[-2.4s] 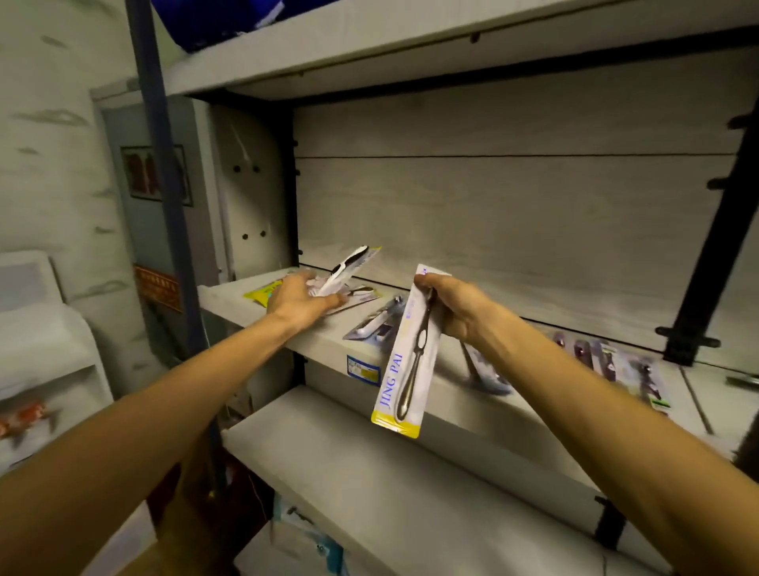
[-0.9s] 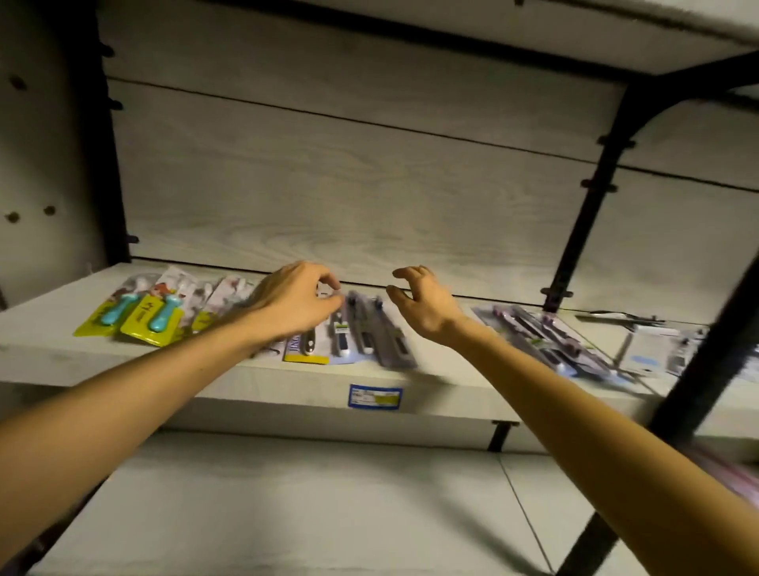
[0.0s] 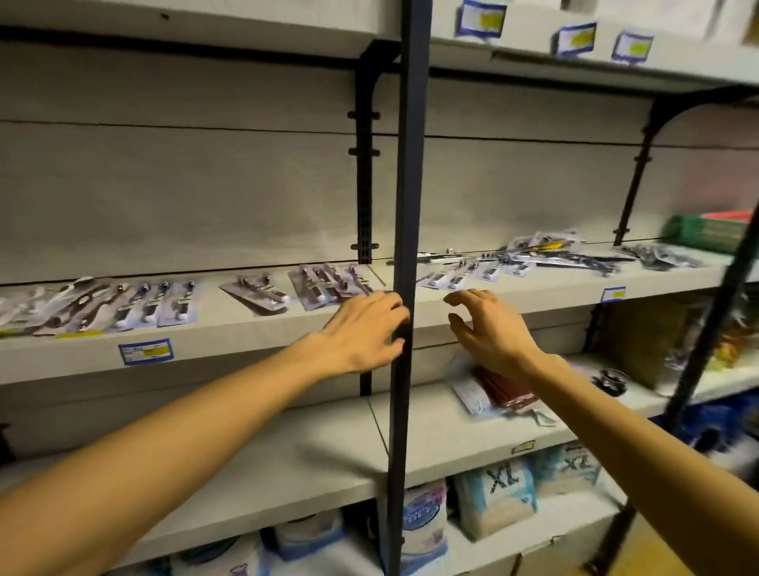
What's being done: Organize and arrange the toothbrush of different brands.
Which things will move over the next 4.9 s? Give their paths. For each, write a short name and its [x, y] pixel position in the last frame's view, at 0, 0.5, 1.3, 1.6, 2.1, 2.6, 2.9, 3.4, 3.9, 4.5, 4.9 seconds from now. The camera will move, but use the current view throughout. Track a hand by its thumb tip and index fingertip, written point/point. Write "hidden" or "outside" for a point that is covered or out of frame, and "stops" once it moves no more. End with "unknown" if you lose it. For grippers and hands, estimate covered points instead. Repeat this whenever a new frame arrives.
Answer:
black JING PAI toothbrush pack: [429, 257] [429, 257] [429, 257] [429, 255] [439, 231] [442, 213] [458, 208] [412, 253] [175, 344] [26, 283] [51, 286]
green Niepoth toothbrush pack: hidden hidden [465, 255] [464, 258] [470, 250] [485, 211] [505, 194] [467, 193] [243, 258] [151, 253] [143, 257]
left hand: [408, 337]/[404, 319] [490, 276]/[479, 266] [439, 253]/[424, 254] [437, 256]/[423, 255] [442, 241]/[428, 228] [450, 216]/[433, 218] [465, 223]/[450, 215] [412, 279]/[395, 264] [184, 349]/[175, 332] [32, 297]/[10, 274] [69, 282]/[58, 280]
right hand: [449, 313]/[445, 297] [532, 281]/[525, 267] [490, 254]/[483, 237] [490, 258]/[492, 255] [495, 256]/[491, 237] [496, 235]/[499, 232] [512, 215]/[511, 217] [468, 248]/[467, 244] [253, 279]/[264, 253] [147, 266]/[164, 244] [142, 278]/[157, 251]

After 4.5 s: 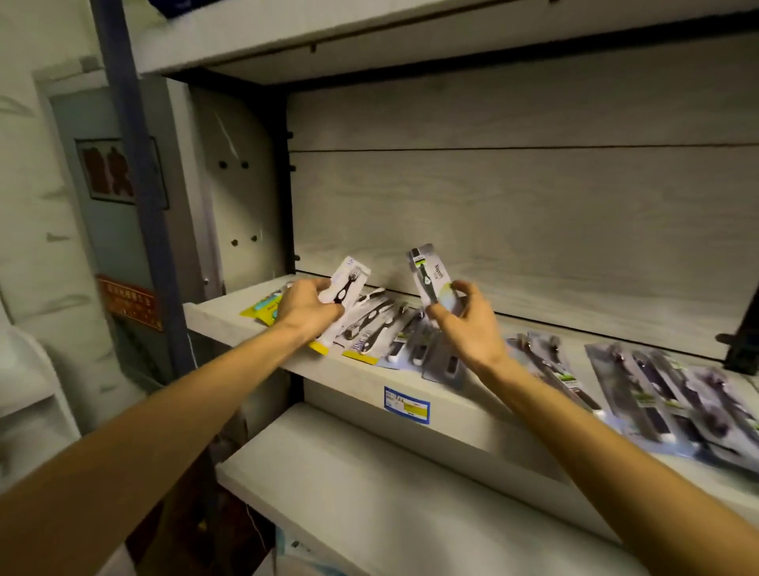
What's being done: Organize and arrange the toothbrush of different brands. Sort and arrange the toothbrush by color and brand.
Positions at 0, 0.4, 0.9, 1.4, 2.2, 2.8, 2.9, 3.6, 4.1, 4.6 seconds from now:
black JING PAI toothbrush pack: [337, 299] [354, 303] [350, 314] [344, 331] hidden hidden hidden hidden hidden hidden
green Niepoth toothbrush pack: [435, 289] [425, 291] [475, 305] outside hidden hidden hidden hidden hidden hidden
left hand: [337, 311]/[331, 285] [365, 298]/[359, 292] [420, 307]/[419, 307] [730, 460]/[724, 437] unknown
right hand: [429, 306]/[451, 282] [420, 317]/[441, 288] [473, 344]/[503, 308] outside unknown

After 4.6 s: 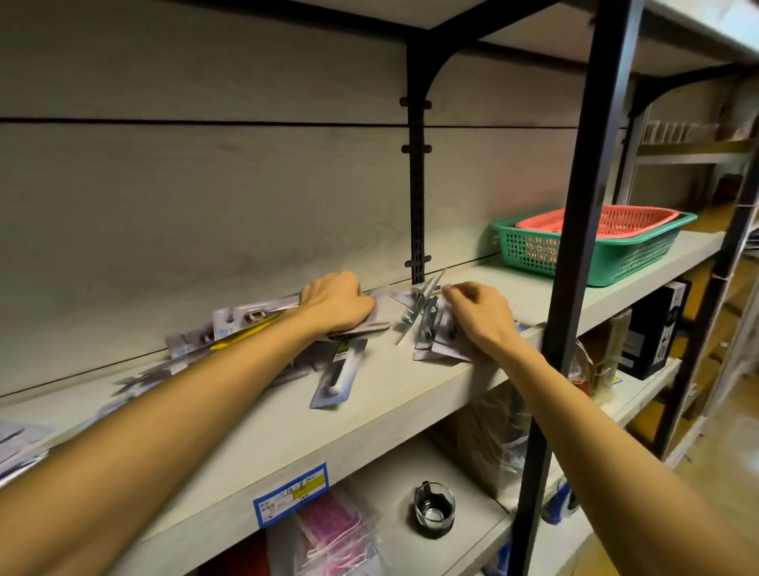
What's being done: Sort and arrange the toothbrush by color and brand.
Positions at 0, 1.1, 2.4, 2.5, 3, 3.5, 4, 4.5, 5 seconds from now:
dark toothbrush in pale blue pack: [339, 369] [375, 357] [398, 341] [398, 341] [398, 341] [398, 341] hidden hidden hidden
brown Niepoth toothbrush pack: hidden hidden hidden hidden [231, 327] [220, 305] [133, 264] [48, 279] outside
brown Niepoth toothbrush pack: [261, 312] [261, 312] [261, 312] [261, 312] [294, 306] [306, 225] [257, 227] [199, 235] outside
left hand: [367, 300]/[348, 309] [370, 339]/[389, 312] [337, 289]/[331, 276] [293, 293]/[288, 277] [216, 336]/[217, 323] [158, 314]/[163, 315] [133, 296]/[126, 328] [39, 312]/[88, 328] outside
right hand: [445, 286]/[444, 294] [409, 287]/[419, 279] [382, 295]/[374, 285] [357, 302]/[355, 279] [330, 298]/[337, 285] [331, 268]/[344, 270] [287, 264]/[289, 269] [232, 267]/[235, 267] outside

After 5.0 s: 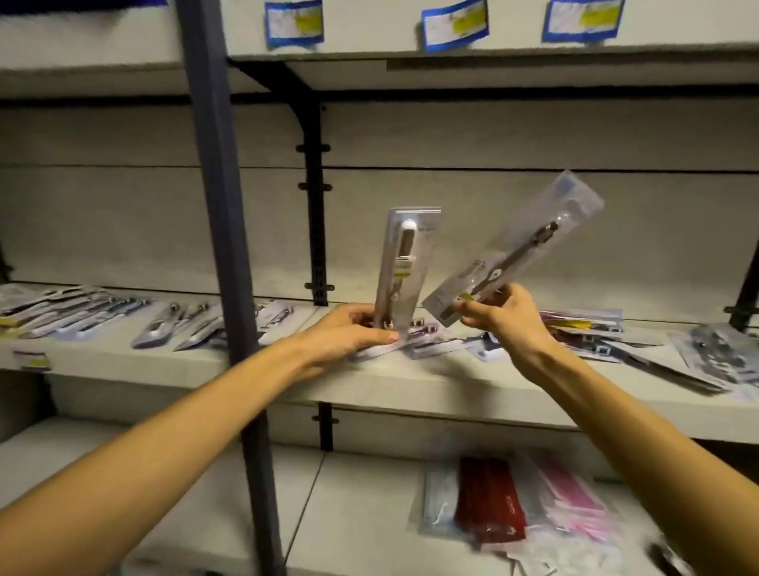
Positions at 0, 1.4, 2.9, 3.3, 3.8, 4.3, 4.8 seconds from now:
brown Niepoth toothbrush pack: [404, 273] [139, 315] stops
brown Niepoth toothbrush pack: [512, 249] [138, 312] [158, 319] stops
green Niepoth toothbrush pack: hidden hidden hidden [344, 322] [356, 320] [357, 327] [359, 318]
brown Niepoth toothbrush pack: hidden hidden [369, 335] [369, 335] [393, 346] [397, 340] [401, 321]
left hand: [398, 338]/[405, 324] [131, 310]/[143, 318] [339, 343]/[341, 321] [317, 324]/[331, 316] [339, 319]/[348, 318] [346, 330]/[346, 316] [346, 323]/[345, 307]
right hand: [453, 305]/[463, 292] [142, 310]/[162, 320] [391, 357]/[399, 352] [346, 351]/[357, 329] [359, 349]/[394, 340] [376, 340]/[411, 331] [387, 319]/[404, 321]

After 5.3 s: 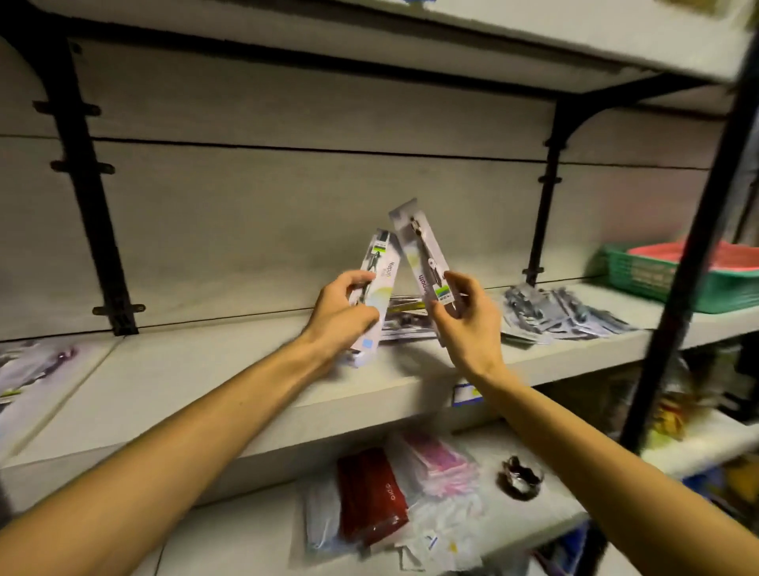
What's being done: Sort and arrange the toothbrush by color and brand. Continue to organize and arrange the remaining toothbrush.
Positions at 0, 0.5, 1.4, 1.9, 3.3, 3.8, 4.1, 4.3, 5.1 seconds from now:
green Niepoth toothbrush pack: [374, 295] [507, 280] hidden hidden hidden hidden hidden hidden hidden
brown Niepoth toothbrush pack: [427, 267] [566, 267] [510, 264] [510, 253] [351, 347] [73, 408] outside outside outside
brown Niepoth toothbrush pack: hidden [414, 295] [420, 295] [442, 277] [279, 374] outside outside outside outside
left hand: [372, 316]/[374, 279] [502, 284]/[500, 269] [463, 311]/[448, 306] [435, 263]/[431, 280] [266, 413]/[277, 381] outside outside outside outside
right hand: [431, 298]/[445, 273] [568, 280]/[579, 265] [517, 282]/[524, 265] [515, 274]/[524, 256] [338, 421]/[353, 396] [21, 543]/[65, 481] outside outside outside

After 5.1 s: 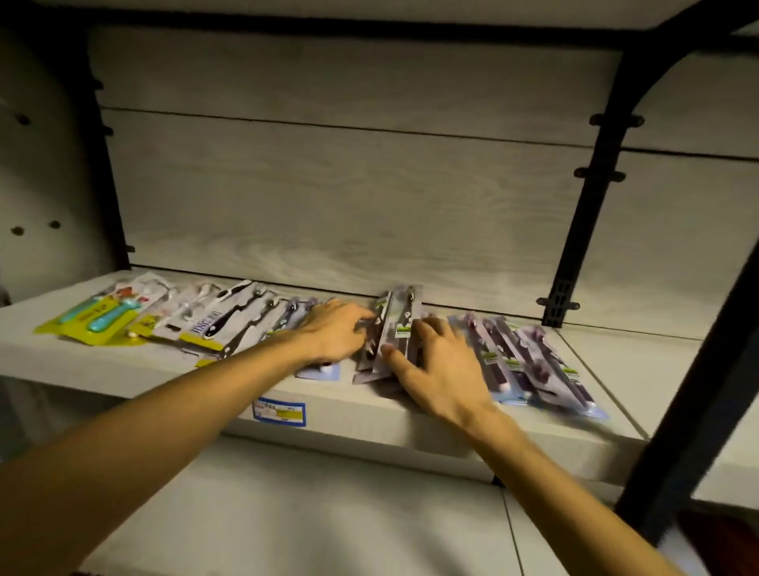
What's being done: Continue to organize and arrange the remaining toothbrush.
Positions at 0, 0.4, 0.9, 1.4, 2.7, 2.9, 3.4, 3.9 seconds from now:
brown Niepoth toothbrush pack: [403, 329] [382, 342] [382, 342] [382, 342] hidden hidden hidden hidden
brown Niepoth toothbrush pack: [376, 333] [352, 346] [352, 346] [352, 346] hidden hidden hidden hidden
left hand: [362, 333]/[374, 329] [367, 317]/[368, 311] [569, 474]/[564, 435] outside outside outside outside outside
right hand: [386, 345]/[411, 333] [421, 344]/[433, 325] [695, 555]/[691, 497] outside outside outside outside outside

